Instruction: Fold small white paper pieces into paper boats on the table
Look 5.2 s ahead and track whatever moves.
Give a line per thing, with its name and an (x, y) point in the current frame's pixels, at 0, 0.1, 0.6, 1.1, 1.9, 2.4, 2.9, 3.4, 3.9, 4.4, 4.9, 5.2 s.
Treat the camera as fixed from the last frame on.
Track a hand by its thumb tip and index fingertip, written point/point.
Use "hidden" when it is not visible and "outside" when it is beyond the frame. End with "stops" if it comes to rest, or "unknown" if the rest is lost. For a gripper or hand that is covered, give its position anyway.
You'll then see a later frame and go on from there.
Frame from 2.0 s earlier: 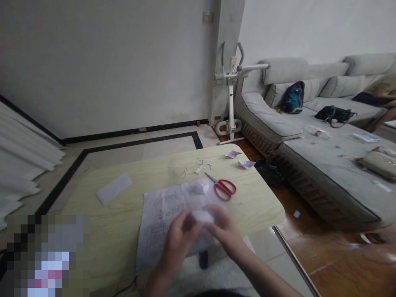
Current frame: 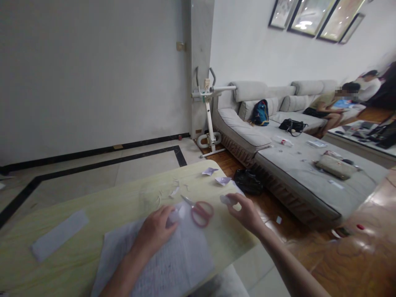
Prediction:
white paper boat: (176, 215) (180, 214) (215, 188) (226, 187) (218, 190) stops
small white paper piece: (60, 235) (60, 235) (60, 235) (60, 235) (60, 235) (73, 222) (71, 224) (60, 213) (147, 201) (154, 204) stops
left hand: (176, 220)/(177, 212) (179, 218)/(180, 210) (209, 194)/(213, 189) (222, 191)/(224, 186) (77, 233)/(82, 230) (78, 225)/(78, 217) (68, 225)/(72, 230) (53, 215)/(55, 215) (137, 196)/(140, 200) (137, 197)/(149, 198) (148, 203)/(151, 199) (149, 202)/(152, 201)
right hand: (230, 206)/(226, 200) (229, 207)/(225, 201) (230, 205)/(223, 202) (232, 202)/(226, 199) (224, 204)/(222, 198) (203, 214)/(200, 208) (192, 221)/(188, 217) (191, 218)/(187, 215) (149, 196)/(154, 203) (156, 197)/(157, 196) (155, 199)/(153, 199) (155, 202)/(158, 206)

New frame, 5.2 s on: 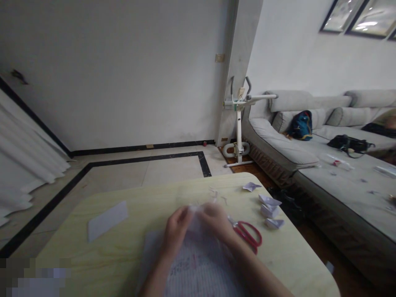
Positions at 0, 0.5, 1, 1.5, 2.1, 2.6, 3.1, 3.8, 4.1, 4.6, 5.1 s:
left hand: (193, 211)/(194, 209) (192, 211)/(192, 215) (193, 211)/(193, 216) (194, 212)/(194, 215) (194, 212)/(194, 215) (190, 211)/(191, 218) (193, 212)/(192, 223) (195, 213)/(193, 222) stops

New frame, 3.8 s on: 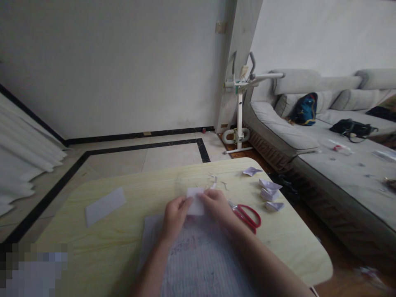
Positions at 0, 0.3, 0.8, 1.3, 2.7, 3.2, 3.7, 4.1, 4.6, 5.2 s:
right hand: (199, 194)/(201, 203) (202, 190)/(205, 200) (202, 190)/(205, 201) (201, 192)/(204, 201) (201, 192)/(203, 202) (201, 192)/(204, 202) (202, 193)/(204, 203) (199, 196)/(203, 206) (200, 195)/(203, 205) (205, 189)/(207, 199)

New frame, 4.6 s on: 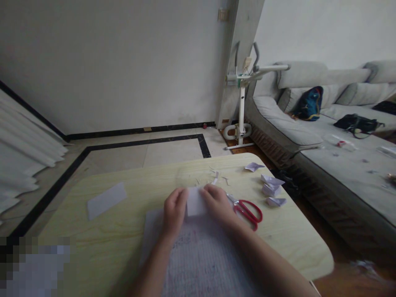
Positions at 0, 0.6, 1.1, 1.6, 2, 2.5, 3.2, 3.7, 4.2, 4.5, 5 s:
small white paper piece: (196, 201) (200, 194) (200, 193) (196, 194) (192, 200) (196, 194) (196, 191) (192, 199) (197, 197) (202, 197) (199, 195)
right hand: (201, 190)/(205, 200) (206, 184)/(209, 194) (205, 184)/(206, 192) (201, 189)/(199, 195) (196, 196)/(198, 204) (200, 190)/(200, 197) (201, 190)/(201, 198) (197, 197)/(200, 205) (201, 189)/(204, 199) (202, 189)/(201, 186) (202, 189)/(202, 191)

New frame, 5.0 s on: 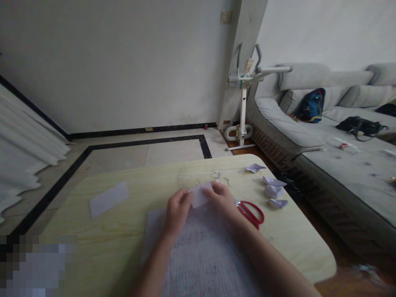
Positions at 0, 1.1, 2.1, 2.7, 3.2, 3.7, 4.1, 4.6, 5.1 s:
left hand: (194, 192)/(195, 197) (187, 191)/(185, 201) (194, 192)/(193, 199) (196, 194)/(197, 197) (197, 193)/(199, 190) (197, 193)/(195, 188) (196, 194)/(199, 196) stops
right hand: (204, 189)/(204, 192) (202, 191)/(205, 198) (205, 191)/(202, 191) (204, 196)/(198, 191) (198, 200)/(191, 189) (205, 192)/(199, 184) (200, 192)/(198, 194) stops

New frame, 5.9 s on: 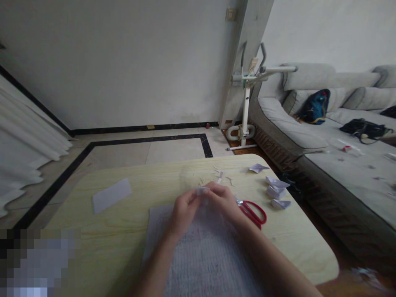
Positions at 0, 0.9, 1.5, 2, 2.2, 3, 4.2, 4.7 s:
left hand: (205, 194)/(207, 194) (198, 191)/(202, 193) (194, 190)/(195, 189) (197, 193)/(200, 191) (199, 195)/(202, 192) (194, 190)/(198, 188) (204, 194)/(208, 191) (204, 194)/(207, 192)
right hand: (204, 191)/(201, 195) (206, 189)/(204, 185) (204, 192)/(202, 192) (207, 193)/(204, 196) (209, 194)/(206, 196) (205, 192)/(200, 192) stops

